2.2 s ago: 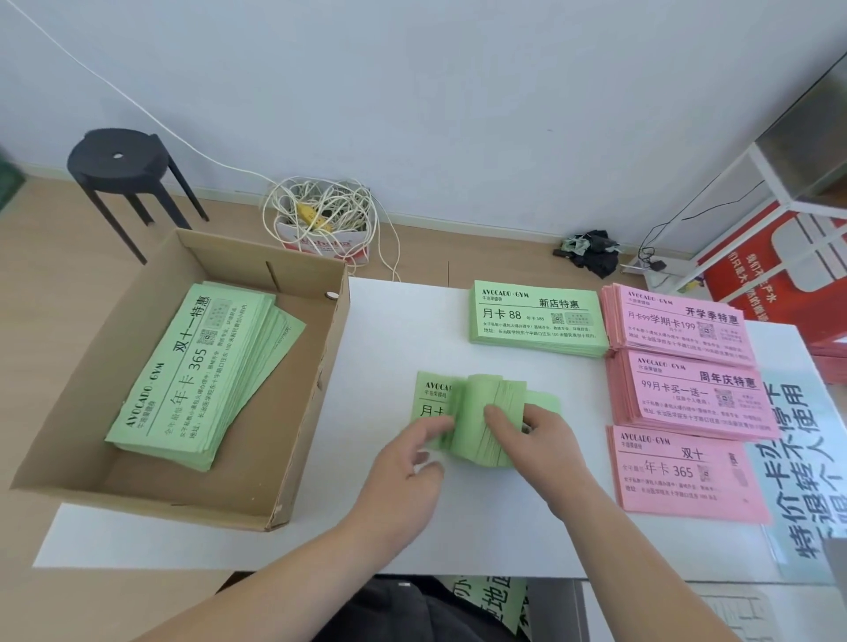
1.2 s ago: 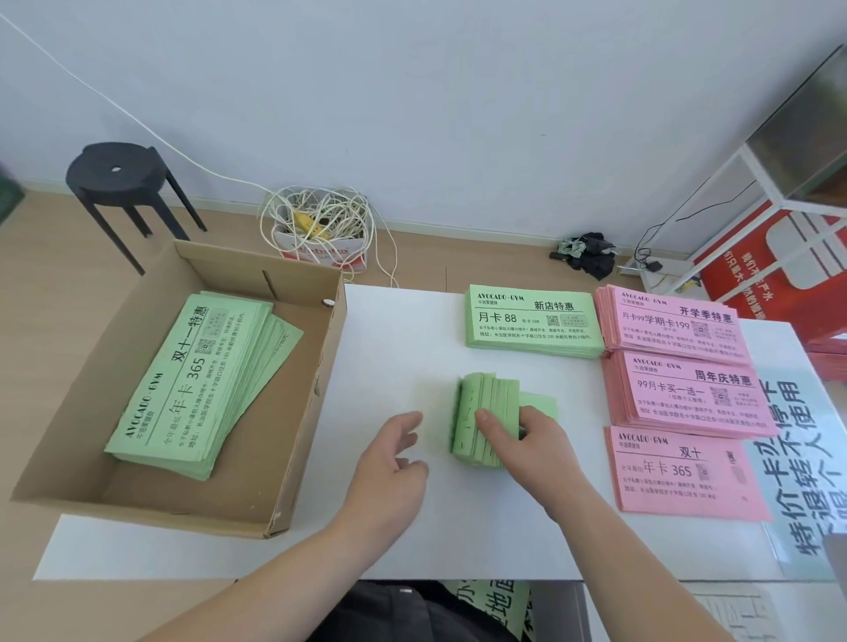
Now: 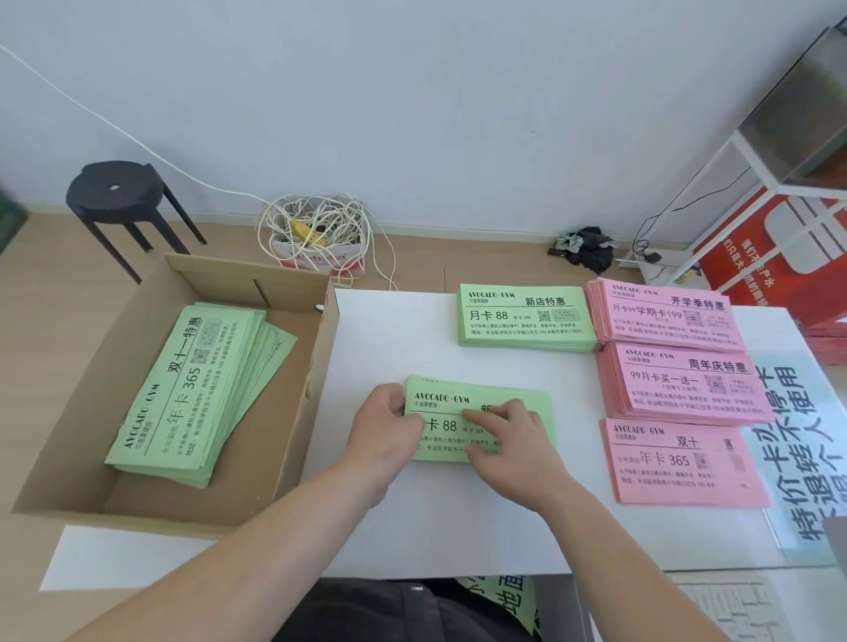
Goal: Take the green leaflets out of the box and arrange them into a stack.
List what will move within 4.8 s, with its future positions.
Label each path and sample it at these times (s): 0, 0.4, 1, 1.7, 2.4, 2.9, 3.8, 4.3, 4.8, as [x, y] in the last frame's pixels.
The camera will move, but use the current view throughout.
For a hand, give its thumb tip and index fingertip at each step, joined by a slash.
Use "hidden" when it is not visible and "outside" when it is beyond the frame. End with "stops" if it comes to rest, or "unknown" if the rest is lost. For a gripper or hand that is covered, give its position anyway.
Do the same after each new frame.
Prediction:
bundle of green "88" leaflets: [476, 421] [481, 421] [483, 428] [494, 408] [504, 360] [518, 303] [520, 307] [524, 301] [529, 309]
left hand: [410, 427]/[413, 399] [446, 414]/[435, 401] [428, 420]/[454, 370] [406, 430]/[444, 379] [432, 353]/[459, 308] [467, 291]/[461, 258] [485, 326]/[475, 273] [498, 340]/[480, 263] [489, 337]/[511, 266]
right hand: [470, 440]/[462, 407] [486, 434]/[474, 400] [515, 415]/[502, 367] [550, 409]/[540, 379] [570, 355]/[568, 307] [577, 282]/[575, 254] [530, 346]/[501, 266] [524, 335]/[509, 265] [541, 343]/[516, 281]

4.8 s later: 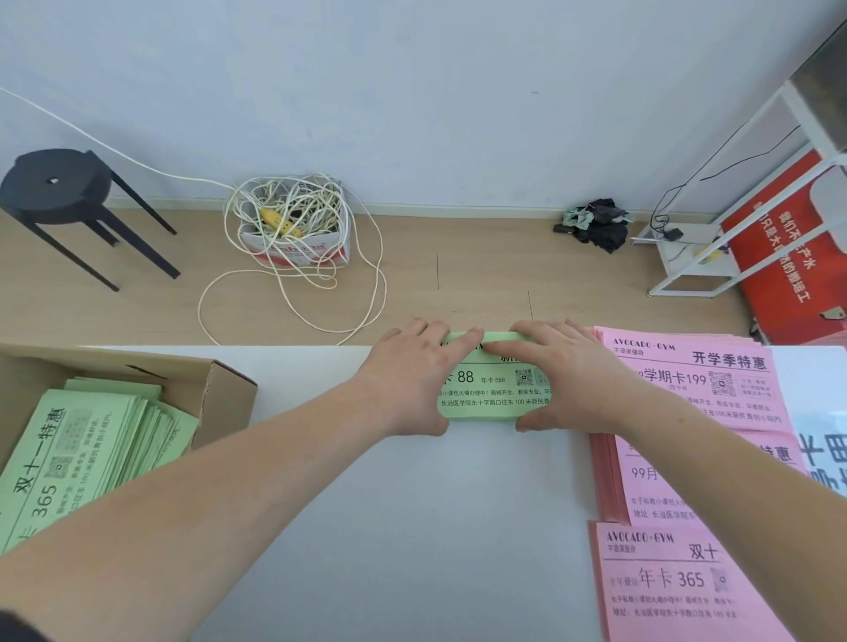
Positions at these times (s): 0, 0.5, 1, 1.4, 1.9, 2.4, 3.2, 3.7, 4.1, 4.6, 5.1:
bundle of green "365" leaflets: [50, 483] [50, 483] [50, 483] [50, 483] [77, 484] [117, 498] [158, 554] [154, 557] [178, 550] [172, 552] [162, 537]
left hand: [447, 417]/[477, 320] [446, 449]/[413, 359] [355, 474]/[343, 404] outside [50, 577]/[23, 500] [43, 581]/outside outside/[38, 535] outside outside outside/[42, 545] [90, 607]/[70, 520]
right hand: [513, 429]/[485, 338] [468, 428]/[451, 347] [400, 409]/[394, 378] [76, 506]/[61, 503] [85, 494]/[95, 453] [85, 524]/[111, 468] [122, 502]/[65, 500] [81, 508]/[98, 501] [105, 493]/[126, 506] [73, 510]/[120, 515] [93, 487]/[92, 480]

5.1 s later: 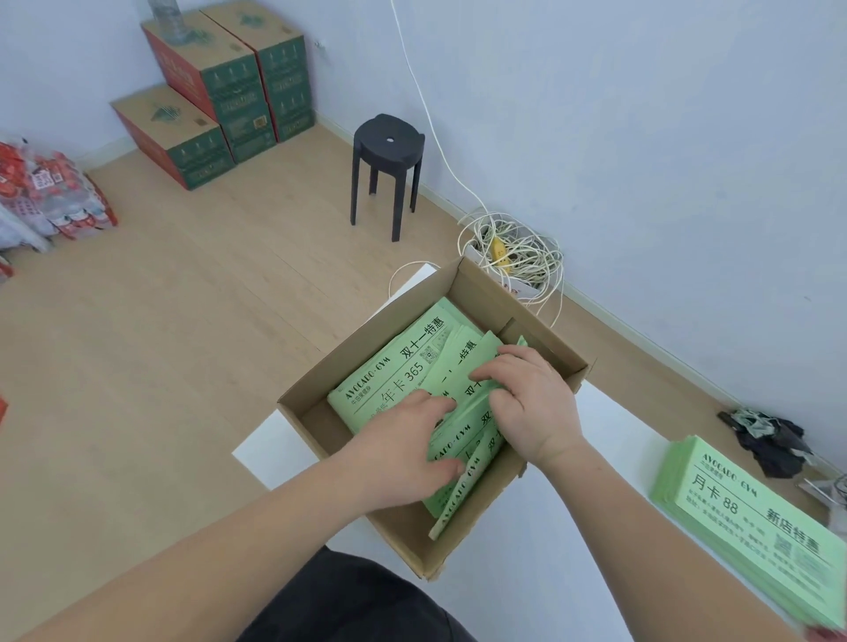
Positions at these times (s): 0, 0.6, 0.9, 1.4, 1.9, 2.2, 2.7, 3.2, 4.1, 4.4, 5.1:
bundle of green "365" leaflets: [476, 443] [474, 432] [464, 385] [676, 578] outside outside outside [681, 608] [700, 598] [705, 599] [715, 604]
left hand: [475, 460]/[455, 393] [456, 458]/[450, 415] [440, 387]/[447, 364] [635, 539]/[640, 530] [632, 626]/[622, 600] [596, 604]/[609, 596] [620, 624]/[631, 594] [620, 539]/[643, 505] [647, 599]/[655, 518] [651, 598]/[657, 522] [664, 571]/[681, 539]
right hand: [504, 389]/[473, 378] [485, 420]/[471, 389] [506, 369]/[507, 354] [712, 568]/[718, 551] outside outside outside outside/[800, 601] outside/[773, 620] outside/[767, 625] [703, 614]/[711, 584]

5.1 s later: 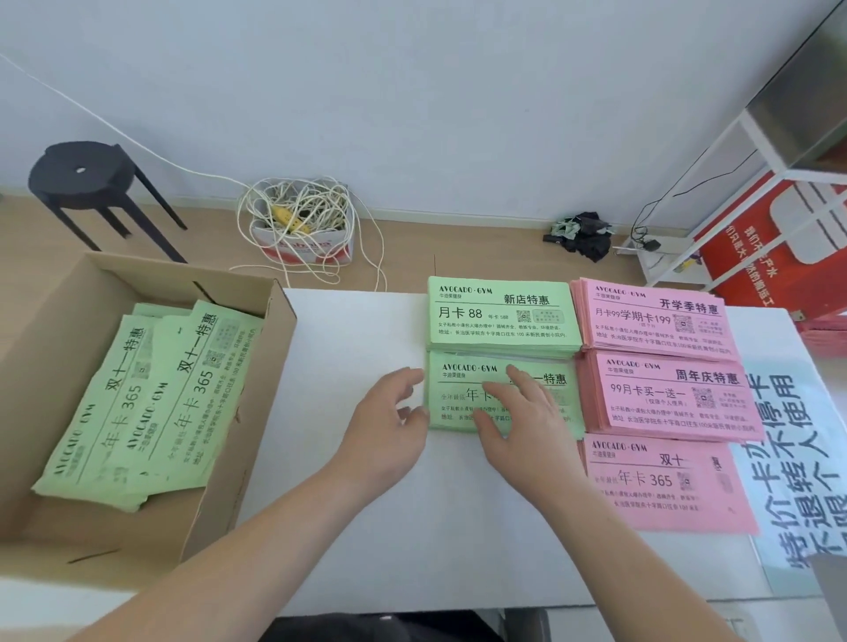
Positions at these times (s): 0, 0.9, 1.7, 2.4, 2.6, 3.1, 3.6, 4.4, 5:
bundle of green "365" leaflets: [196, 397] [203, 401] [227, 401] [215, 407] [236, 398] [215, 408] [206, 401] [204, 373] [421, 481]
left hand: [423, 404]/[428, 370] [83, 445]/[110, 397] [65, 458]/[97, 394] [102, 459]/[136, 390] [53, 460]/[94, 382] [90, 436]/[115, 380] [96, 415]/[118, 375] [89, 378]/[108, 364] [358, 492]/[363, 468]
right hand: [479, 411]/[483, 383] [205, 377]/[167, 353] [144, 386]/[164, 389] [210, 393]/[150, 364] [215, 385]/[176, 373] [149, 381]/[165, 376] [169, 363]/[169, 371] [202, 340]/[174, 321] [442, 508]/[473, 486]

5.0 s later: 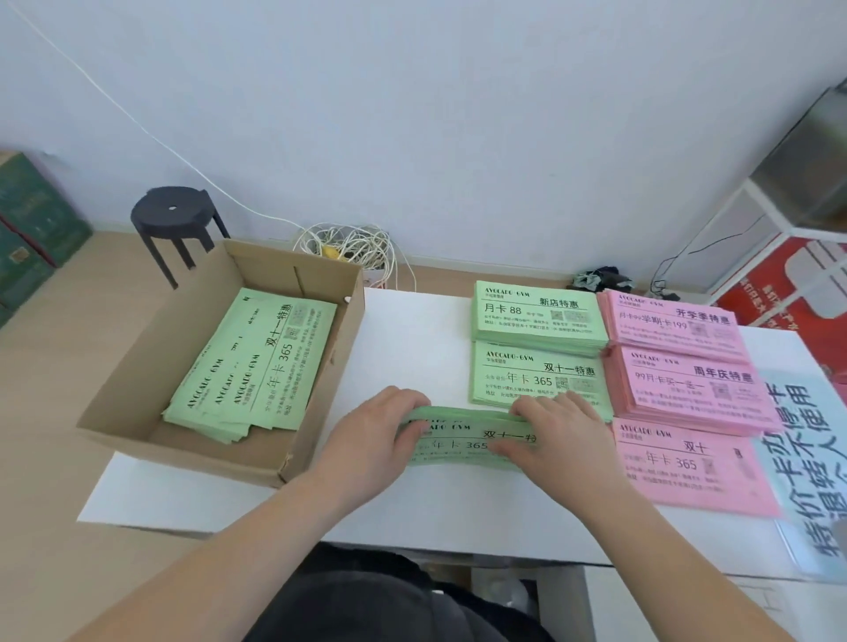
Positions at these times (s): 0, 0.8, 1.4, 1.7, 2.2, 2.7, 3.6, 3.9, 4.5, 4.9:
bundle of green "365" leaflets: [470, 437] [478, 433] [470, 423] [509, 393] [534, 378] [535, 376] [537, 365] stops
bundle of green "365" leaflets: [265, 364] [265, 364] [265, 364] [265, 364] [265, 364] [265, 364] [265, 364] [265, 364] [298, 367] [305, 378]
left hand: [424, 422]/[428, 407] [409, 437]/[413, 419] [406, 429]/[409, 405] [440, 389]/[448, 367] [482, 366]/[473, 349] [494, 396]/[480, 343] [248, 343]/[249, 329] [197, 372]/[218, 349] [201, 379]/[221, 347] [220, 377]/[241, 341]
right hand: [491, 448]/[518, 433] [540, 435]/[542, 411] [538, 432]/[528, 404] [576, 384]/[572, 342] [566, 374]/[582, 340] [537, 410]/[538, 356] [338, 314]/[324, 306] [293, 326]/[272, 319] [300, 349]/[263, 328] [299, 342]/[251, 310]

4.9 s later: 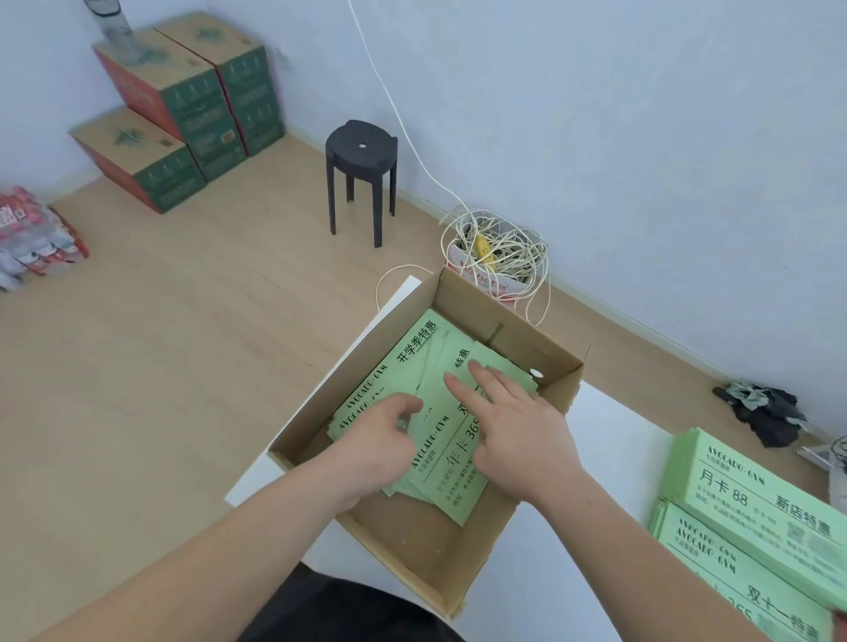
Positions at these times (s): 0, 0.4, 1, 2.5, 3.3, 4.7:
bundle of green "365" leaflets: [453, 437] [457, 435] [454, 432] [475, 419] outside outside
left hand: [396, 436]/[424, 395] [370, 440]/[413, 392] [400, 438]/[418, 391] [463, 406]/[492, 390] outside outside
right hand: [486, 433]/[449, 368] [493, 432]/[451, 397] [466, 406]/[456, 403] [521, 405]/[502, 382] outside outside

